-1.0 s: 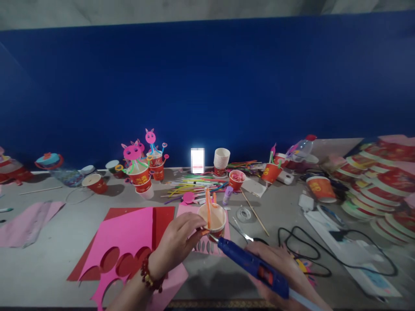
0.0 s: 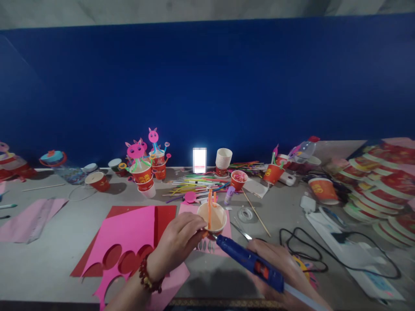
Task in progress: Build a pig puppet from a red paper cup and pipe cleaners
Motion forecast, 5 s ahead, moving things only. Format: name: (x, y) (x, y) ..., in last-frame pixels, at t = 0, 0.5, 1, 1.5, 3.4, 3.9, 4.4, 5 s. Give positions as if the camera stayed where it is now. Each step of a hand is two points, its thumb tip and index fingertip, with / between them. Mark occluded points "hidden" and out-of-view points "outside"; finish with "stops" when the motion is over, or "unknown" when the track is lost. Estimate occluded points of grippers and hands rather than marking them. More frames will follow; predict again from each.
red paper cup puppet with orange straws and white stick: (212, 219) (211, 219) (209, 218) (214, 227) (179, 219) (169, 219) (159, 219) (190, 247)
blue hot glue gun: (250, 261) (250, 259) (245, 258) (275, 248) (268, 210) stops
pink pig face cutout: (191, 197) (191, 197) (191, 197) (191, 197) (191, 197) (186, 199) (192, 189) (209, 198)
left hand: (203, 230)/(208, 227) (203, 230)/(208, 229) (201, 228)/(205, 228) (201, 227)/(200, 227) (165, 214)/(169, 211) unknown
right hand: (253, 265)/(252, 266) (252, 265)/(251, 265) (252, 265)/(248, 263) (266, 250)/(260, 236) (202, 222)/(201, 226) (194, 207)/(188, 196) (199, 183)/(196, 183) (222, 204)/(219, 199)

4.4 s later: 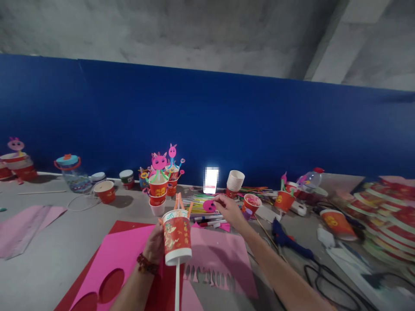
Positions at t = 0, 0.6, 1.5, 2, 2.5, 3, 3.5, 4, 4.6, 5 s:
red paper cup puppet with orange straws and white stick: (177, 238) (216, 274) (217, 260) (218, 259) (223, 257) (227, 259) (227, 263) (228, 263) (223, 261) (224, 265)
pink pig face cutout: (209, 206) (236, 215) (237, 218) (241, 223) (238, 224) (236, 224) (235, 224) stops
left hand: (166, 225)/(176, 224) (203, 255)/(201, 248) (208, 242)/(205, 242) (209, 242)/(205, 240) (210, 247)/(206, 243) (213, 255)/(207, 251) (213, 257)/(209, 253) (214, 256)/(208, 253) (206, 250)/(203, 246) (207, 254)/(204, 248)
right hand: (215, 202)/(211, 202) (246, 225)/(241, 219) (241, 234)/(233, 231) (241, 236)/(243, 217) (239, 233)/(241, 215) (238, 233)/(241, 215) (238, 234)/(240, 216) (237, 233)/(239, 217) (237, 235)/(232, 223) (233, 242)/(226, 238)

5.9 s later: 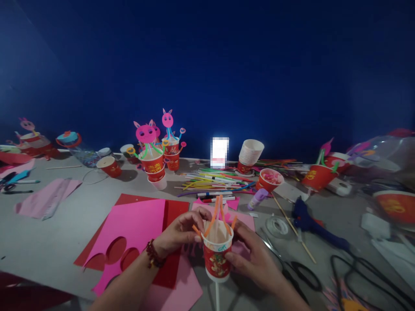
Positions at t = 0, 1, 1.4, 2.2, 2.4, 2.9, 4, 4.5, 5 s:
right hand: (223, 251)/(222, 236) (224, 255)/(222, 227) stops

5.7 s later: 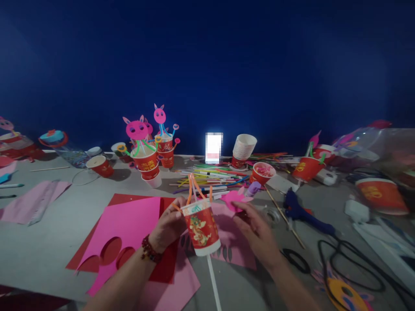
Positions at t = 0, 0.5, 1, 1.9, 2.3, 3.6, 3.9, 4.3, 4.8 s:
red paper cup puppet with orange straws and white stick: (202, 227) (215, 241) (215, 240) (213, 239) (213, 238) (215, 240) (217, 225) (203, 215) (182, 212)
pink pig face cutout: (233, 200) (222, 208) hidden hidden hidden hidden hidden (233, 203) (227, 209)
left hand: (182, 213)/(183, 211) (199, 228)/(198, 223) (200, 226)/(199, 221) (199, 226)/(199, 219) (199, 227)/(199, 219) (199, 228)/(200, 218) (214, 242)/(209, 203) (208, 222)/(201, 203) (182, 212)/(176, 206)
right hand: (236, 217)/(231, 206) (220, 239)/(212, 221) unknown

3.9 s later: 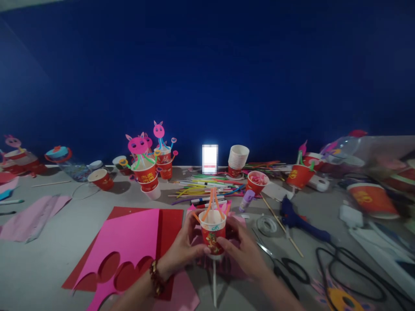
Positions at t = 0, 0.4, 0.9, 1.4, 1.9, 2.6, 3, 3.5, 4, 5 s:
red paper cup puppet with orange straws and white stick: (213, 234) (199, 224) (180, 222) (169, 225) stops
pink pig face cutout: hidden (228, 212) (224, 218) (220, 250) (225, 249) stops
left hand: (210, 251)/(206, 212) (204, 231)/(198, 213) (180, 222)/(174, 217) (221, 265)/(224, 252) (230, 301)/(229, 261) (228, 309)/(231, 264) (225, 308)/(221, 256) (225, 300)/(220, 255) (233, 299)/(219, 254) (227, 275)/(224, 236)
right hand: (218, 236)/(217, 220) (231, 220)/(224, 218) (226, 225)/(224, 220) (230, 249)/(221, 238) (258, 245)/(253, 246) (297, 278)/(292, 277) (233, 263)/(230, 259) (244, 264)/(238, 260) (237, 254)/(226, 239) (236, 244)/(231, 236)

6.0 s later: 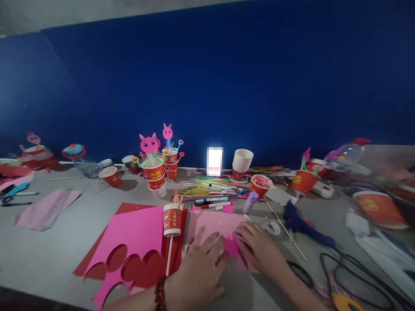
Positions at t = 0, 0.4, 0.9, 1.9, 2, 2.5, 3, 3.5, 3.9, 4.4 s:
bright pink paper sheet with oval holes: (128, 238) (128, 238) (118, 236) (111, 209) (106, 213) (117, 237) (123, 235) stops
thin white tape roll: hidden hidden hidden hidden (134, 231) (207, 255) (231, 242) (228, 238) (216, 225) (217, 226)
left hand: (230, 293)/(230, 252) (174, 216)/(163, 194) (156, 231)/(157, 208) (95, 234)/(103, 230) (89, 237)/(98, 223) (159, 236)/(167, 218) (215, 238)/(218, 242) (217, 242)/(221, 240) (218, 242)/(223, 242) (220, 243)/(225, 244)

